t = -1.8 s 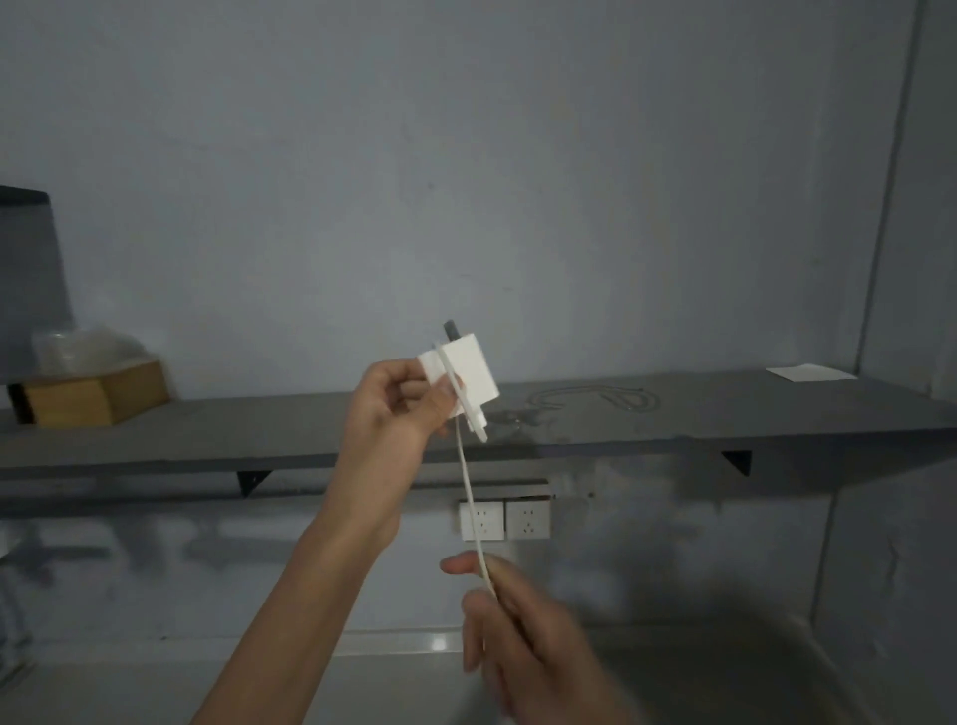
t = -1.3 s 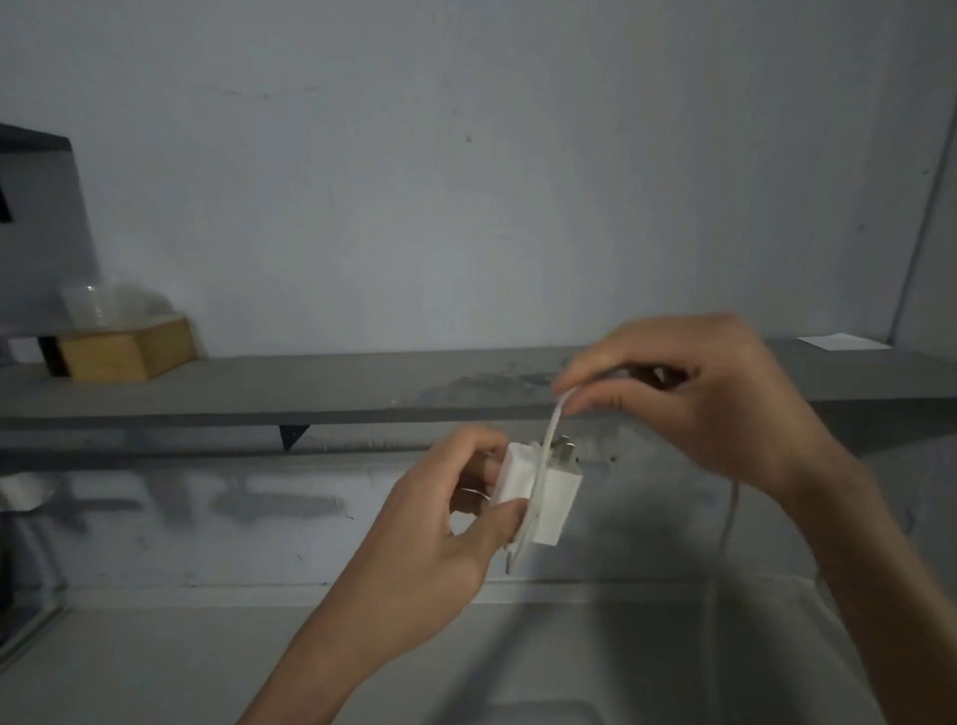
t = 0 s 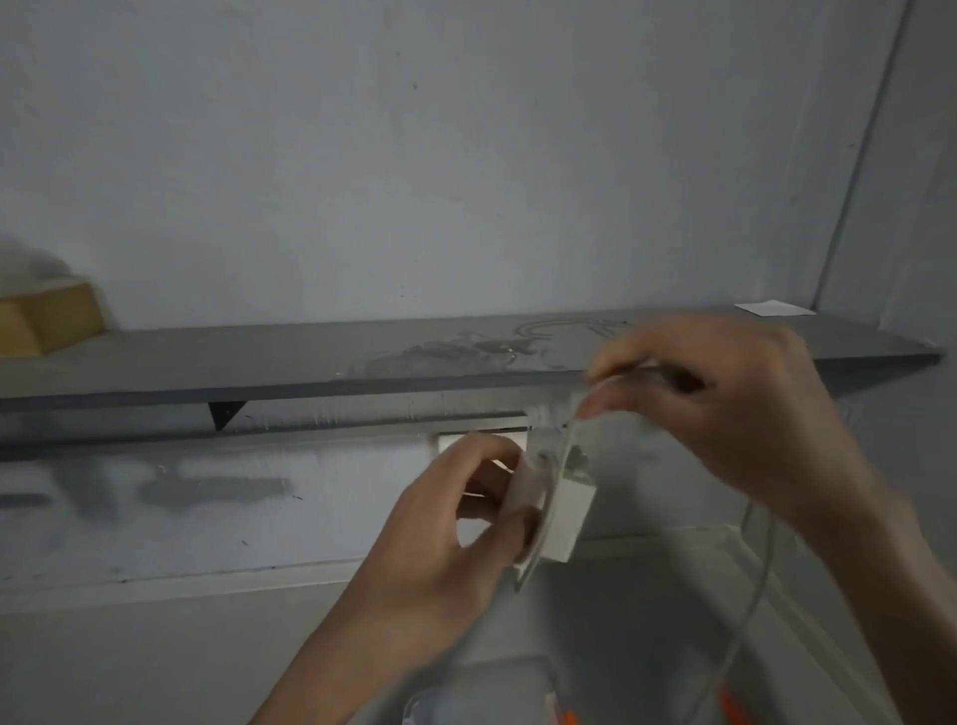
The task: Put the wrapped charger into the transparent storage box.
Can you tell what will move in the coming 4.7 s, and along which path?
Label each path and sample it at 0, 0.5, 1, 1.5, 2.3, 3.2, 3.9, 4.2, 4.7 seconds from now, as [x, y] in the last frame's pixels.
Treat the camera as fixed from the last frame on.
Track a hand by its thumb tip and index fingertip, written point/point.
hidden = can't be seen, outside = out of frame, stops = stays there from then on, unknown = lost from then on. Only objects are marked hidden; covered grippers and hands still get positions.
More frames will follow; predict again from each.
white charger with cable: [550, 508] [498, 394] [492, 495] [505, 498] [529, 612] [475, 564] [459, 611] [449, 643] [475, 637]
left hand: [533, 513]/[546, 474] [491, 403]/[482, 382] [474, 490]/[489, 461] [495, 514]/[505, 460] [500, 612]/[522, 552] [468, 578]/[470, 527] [436, 563]/[456, 563] [411, 588]/[449, 599] [430, 577]/[496, 605]
right hand: [581, 390]/[587, 387] [495, 466]/[488, 505] [573, 470]/[560, 472] [499, 481]/[496, 514] [544, 507]/[543, 507] [503, 594]/[467, 576] [476, 652]/[477, 590] [520, 634]/[500, 614] [511, 605]/[498, 602]

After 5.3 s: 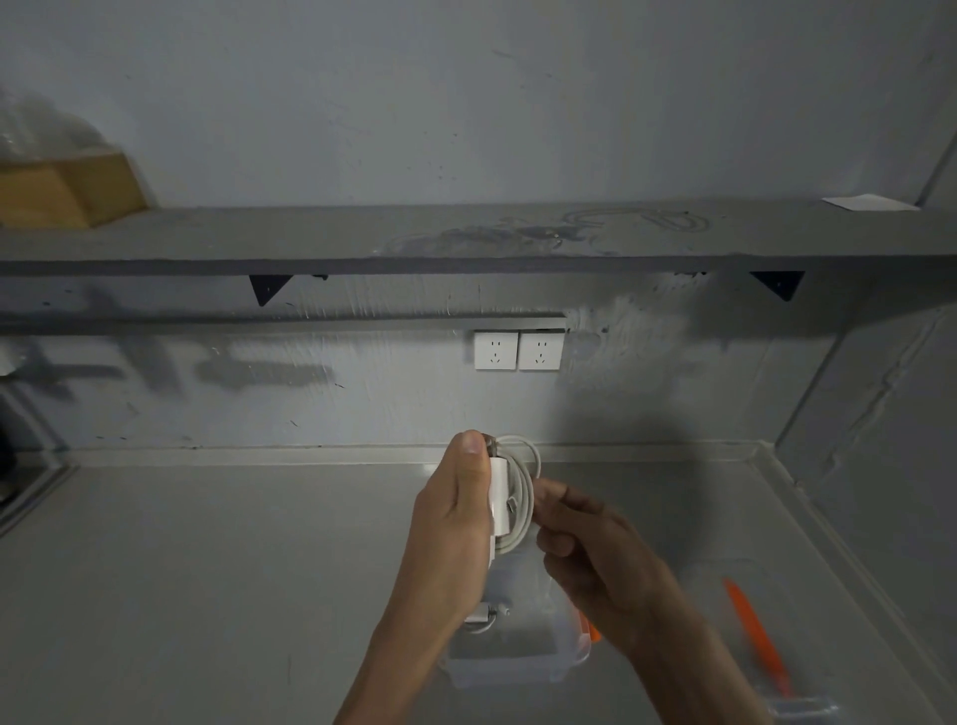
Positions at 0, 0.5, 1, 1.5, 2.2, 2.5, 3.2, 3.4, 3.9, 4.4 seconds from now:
white charger with cable: [504, 496] [505, 488] [464, 475] [505, 470] [451, 479] [425, 507] [438, 518] [469, 495] [533, 435] [540, 454]
left hand: [474, 429]/[507, 480] [478, 449]/[515, 454] [429, 426]/[461, 426] [455, 441]/[525, 447] [447, 483]/[426, 468] [438, 496]/[430, 482] [433, 531]/[440, 484] [464, 502]/[472, 457] [533, 441]/[528, 407] [547, 459]/[528, 436]
right hand: [524, 504]/[500, 497] [514, 498]/[504, 488] [512, 506]/[509, 468] [563, 488]/[559, 484] [474, 504]/[486, 460] [420, 539]/[440, 460] [475, 521]/[460, 501] [519, 465]/[502, 462] [596, 401]/[583, 399] [577, 464]/[574, 439]

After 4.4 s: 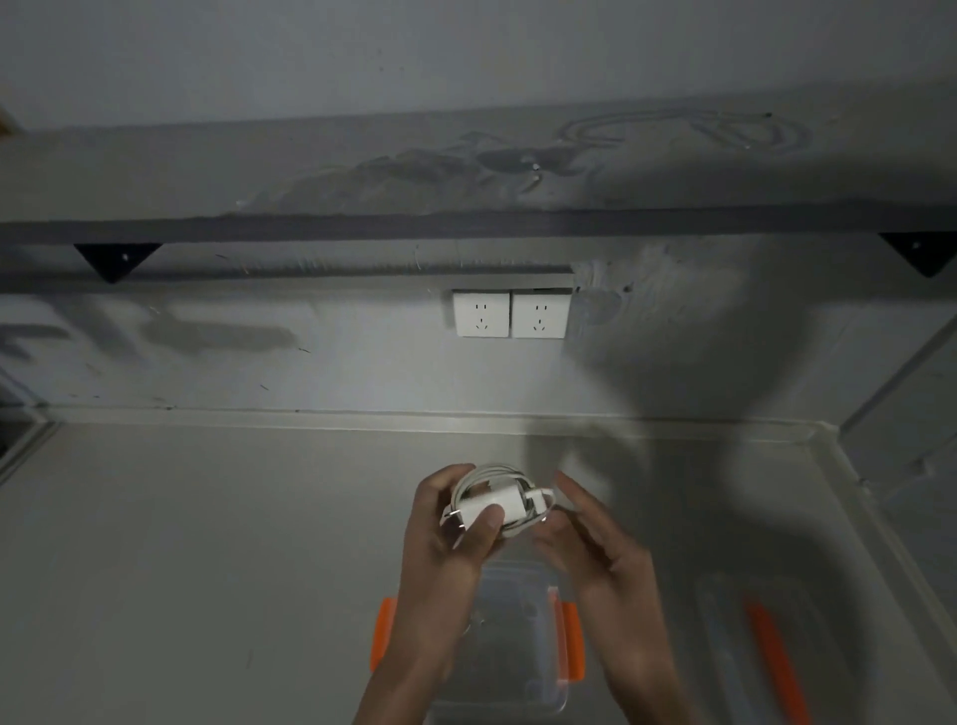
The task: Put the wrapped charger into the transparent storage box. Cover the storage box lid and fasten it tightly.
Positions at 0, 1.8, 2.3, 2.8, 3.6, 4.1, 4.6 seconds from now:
white charger with cable: [495, 504] [509, 608] [514, 610] [511, 606] stops
left hand: [501, 518]/[482, 474] [463, 614]/[471, 621] [457, 611]/[457, 623] [465, 619]/[468, 619] [463, 628]/[456, 623] [461, 644]/[459, 593] [588, 561]/[581, 559]
right hand: [547, 520]/[548, 479] [510, 595]/[525, 612] [506, 612]/[512, 611] [503, 598]/[509, 606] [499, 634]/[504, 621] [476, 637]/[495, 589] [714, 646]/[710, 627]

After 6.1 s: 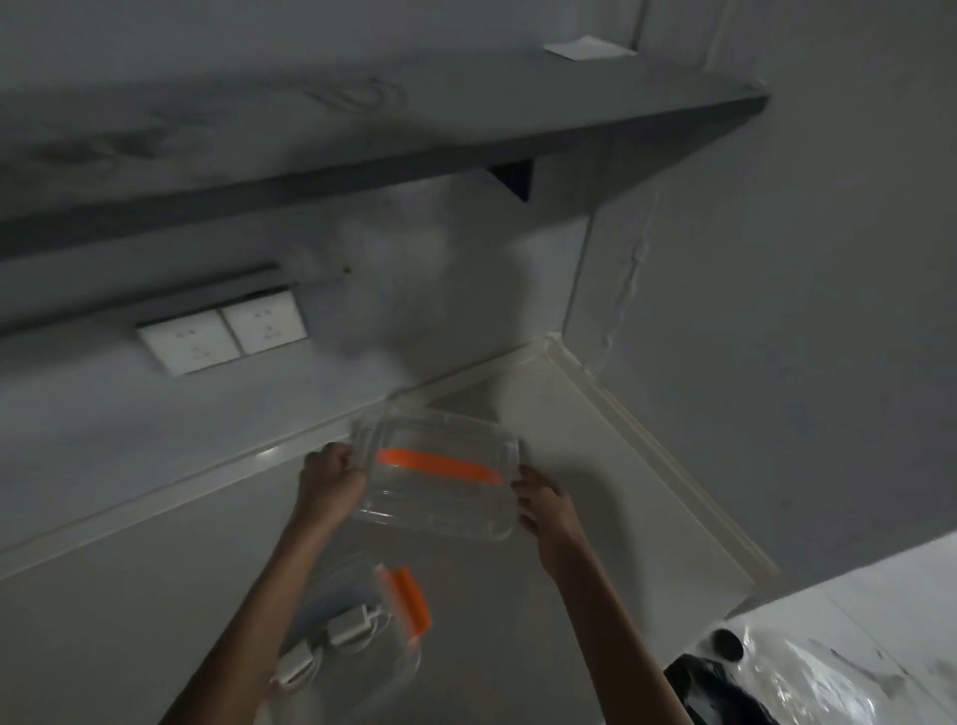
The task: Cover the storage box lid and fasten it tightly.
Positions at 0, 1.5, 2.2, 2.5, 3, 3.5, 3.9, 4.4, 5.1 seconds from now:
clear lid with orange handle: [438, 471] [315, 656] [335, 666] [327, 664] [322, 657] [330, 665] [332, 655] [333, 649] [328, 646]
left hand: [361, 474]/[362, 465] outside/[197, 723] outside/[210, 713] outside/[215, 721] outside/[230, 709] outside/[235, 717] outside/[229, 712] [308, 637]/[279, 606] [243, 723]/[217, 696]
right hand: [514, 490]/[509, 468] [399, 639]/[396, 576] [413, 675]/[417, 621] [406, 657]/[410, 606] [412, 641]/[405, 591] [413, 654]/[410, 602] [414, 636]/[415, 594] [337, 611]/[348, 553] [374, 617]/[394, 591]

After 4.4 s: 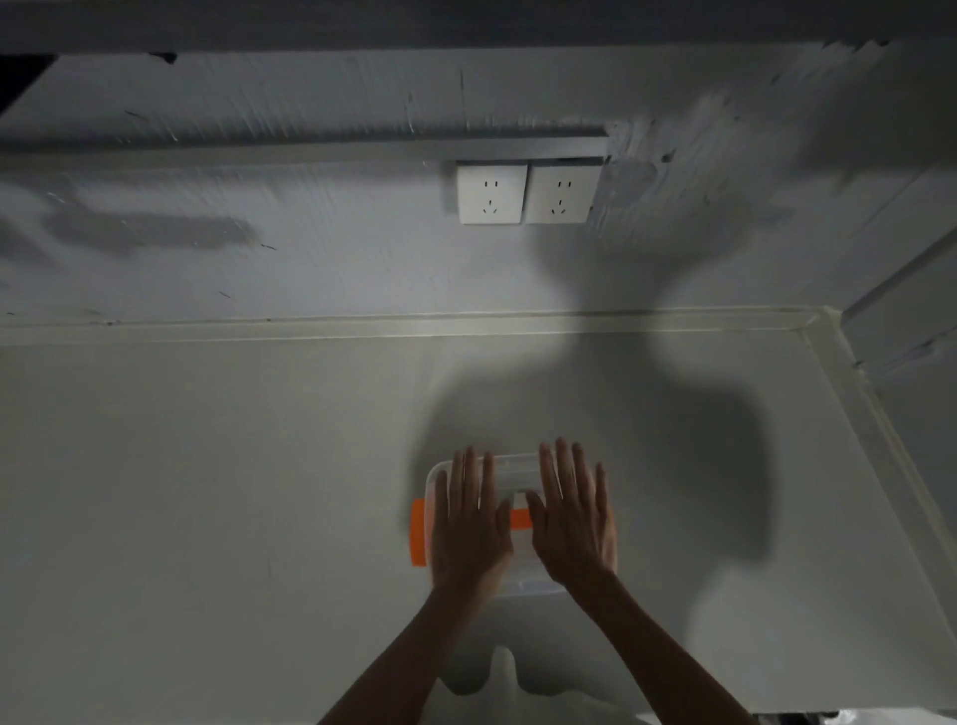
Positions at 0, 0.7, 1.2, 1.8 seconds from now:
left hand: [503, 501]/[483, 463] [440, 537]/[423, 505] [443, 537]/[423, 497] [490, 578]/[482, 523]
right hand: [534, 493]/[554, 449] [562, 515]/[580, 500] [578, 519]/[614, 495] [562, 564]/[577, 512]

